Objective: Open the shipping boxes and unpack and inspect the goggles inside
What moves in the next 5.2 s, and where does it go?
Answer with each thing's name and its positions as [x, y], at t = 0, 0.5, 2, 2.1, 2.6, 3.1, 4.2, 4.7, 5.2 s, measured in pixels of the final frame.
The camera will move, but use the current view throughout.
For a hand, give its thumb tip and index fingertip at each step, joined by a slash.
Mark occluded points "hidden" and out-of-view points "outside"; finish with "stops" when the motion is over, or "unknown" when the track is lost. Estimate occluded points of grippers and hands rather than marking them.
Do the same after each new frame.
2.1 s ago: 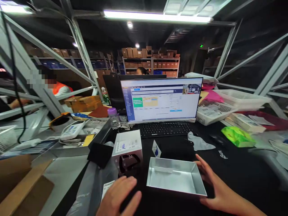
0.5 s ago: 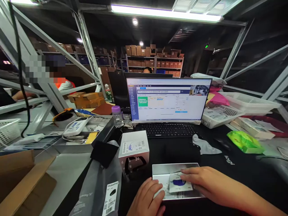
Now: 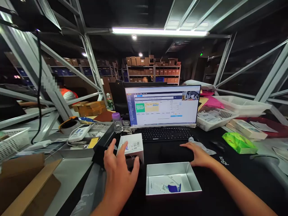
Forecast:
silver open box tray: [172, 179] [172, 179] [177, 154] [171, 146] [168, 143] stops
silver product box sleeve with label: [132, 150] [132, 152] [138, 152] stops
black zippered goggle case: [173, 150] [173, 150] [201, 129] [202, 129] [183, 156] [203, 167] [194, 166] [188, 164] [185, 173]
grey drawstring pouch: hidden hidden hidden hidden hidden hidden hidden [185, 155] [182, 169]
left hand: [134, 155]/[127, 142] [135, 157]/[127, 135] [169, 164]/[173, 165] [164, 156]/[169, 156] [179, 160]/[173, 148] [200, 193]/[181, 155] [183, 148]/[180, 146] [175, 144]/[182, 145] [170, 167]/[174, 164]
right hand: [185, 164]/[179, 145] [187, 164]/[182, 144] [212, 132]/[204, 132] [212, 132]/[204, 133] [196, 152]/[186, 162] [205, 164]/[191, 147] unknown

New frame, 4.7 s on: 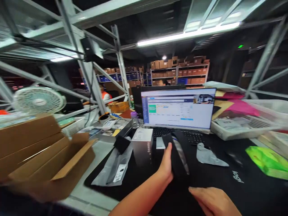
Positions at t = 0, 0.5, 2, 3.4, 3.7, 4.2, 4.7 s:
black zippered goggle case: [177, 161] [173, 168] [181, 165] hidden hidden hidden hidden
grey drawstring pouch: [180, 155] [174, 166] [203, 159] [184, 147] [179, 145] [181, 145] [184, 149]
left hand: [171, 142]/[182, 146] [166, 162]/[171, 161] unknown
right hand: [196, 197]/[184, 190] [192, 179]/[181, 167] [201, 158]/[205, 149] [201, 141]/[198, 142] [195, 149]/[188, 149] [194, 150]/[185, 145] [200, 153]/[197, 156]

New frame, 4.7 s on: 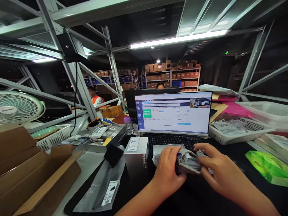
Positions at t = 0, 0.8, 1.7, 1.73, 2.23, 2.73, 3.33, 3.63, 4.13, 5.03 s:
grey drawstring pouch: [185, 162] [188, 167] [189, 161] [189, 161] [191, 158] [192, 151] [187, 171] [186, 175] stops
goggles with mirrored lens: hidden hidden hidden hidden hidden hidden [240, 140] [214, 147] [206, 151] [184, 155]
left hand: [178, 172]/[182, 148] [189, 178]/[189, 150] [175, 167]/[185, 149] [175, 166]/[185, 149] [179, 165]/[179, 142] [174, 146]/[172, 145] [176, 154]/[173, 159] [177, 161]/[172, 146] [181, 162]/[173, 139] [182, 160]/[180, 148]
right hand: [204, 167]/[201, 171] [192, 160]/[190, 160] [197, 153]/[194, 153] [197, 154]/[193, 154] [201, 153]/[198, 157] [209, 146]/[208, 151] [263, 136]/[257, 138] [232, 141]/[229, 145] [220, 139]/[217, 143] [189, 149]/[189, 143]

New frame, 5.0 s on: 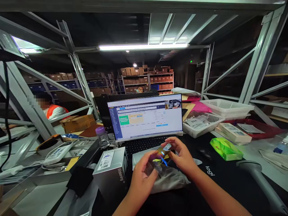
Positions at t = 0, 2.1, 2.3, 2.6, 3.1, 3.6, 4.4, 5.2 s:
goggles with mirrored lens: [161, 158] [139, 145] [139, 145] [139, 144] [138, 145] [141, 146] [157, 154] [169, 156]
light grey cleaning cloth: [197, 161] [180, 155] [184, 158] [179, 155] [179, 156] [187, 153] [164, 171] [170, 168]
left hand: [159, 165]/[157, 152] [141, 150]/[135, 142] [141, 151]/[134, 142] [141, 151]/[136, 143] [140, 151]/[134, 143] [142, 154]/[137, 143] [151, 165]/[151, 149] [160, 170]/[159, 155]
right hand: [165, 151]/[165, 146] [178, 159]/[180, 156] [182, 156]/[183, 154] [180, 163]/[181, 160] [179, 162]/[182, 162] [186, 142]/[189, 146] [161, 175]/[162, 172] [167, 162]/[177, 176]

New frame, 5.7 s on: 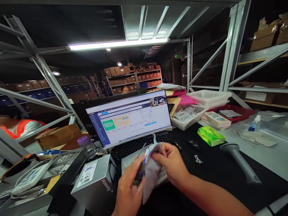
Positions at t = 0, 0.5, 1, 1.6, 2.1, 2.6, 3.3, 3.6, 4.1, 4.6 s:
goggles with mirrored lens: [146, 159] [137, 160] [137, 172] [144, 172] [143, 177] [143, 181] [144, 180] [148, 158] [144, 156] [152, 158]
light grey cleaning cloth: [152, 170] [167, 156] [151, 172] [149, 181] [149, 182] [160, 187] [153, 182] [156, 168] [149, 172] [161, 162]
left hand: [141, 173]/[144, 158] [126, 165]/[129, 154] [133, 173]/[139, 160] [144, 175]/[145, 170] [143, 175]/[144, 169] [135, 176]/[139, 167] [138, 177]/[141, 170] [133, 168]/[133, 153] [142, 176]/[141, 166] [141, 173]/[148, 168]
right hand: [150, 156]/[166, 160] [167, 148]/[182, 150] [155, 182]/[164, 179] [146, 176]/[160, 179] [146, 182]/[162, 182] [159, 193]/[174, 176] [150, 184]/[166, 179] [152, 159]/[166, 163] [142, 178]/[157, 184] [157, 148]/[172, 155]

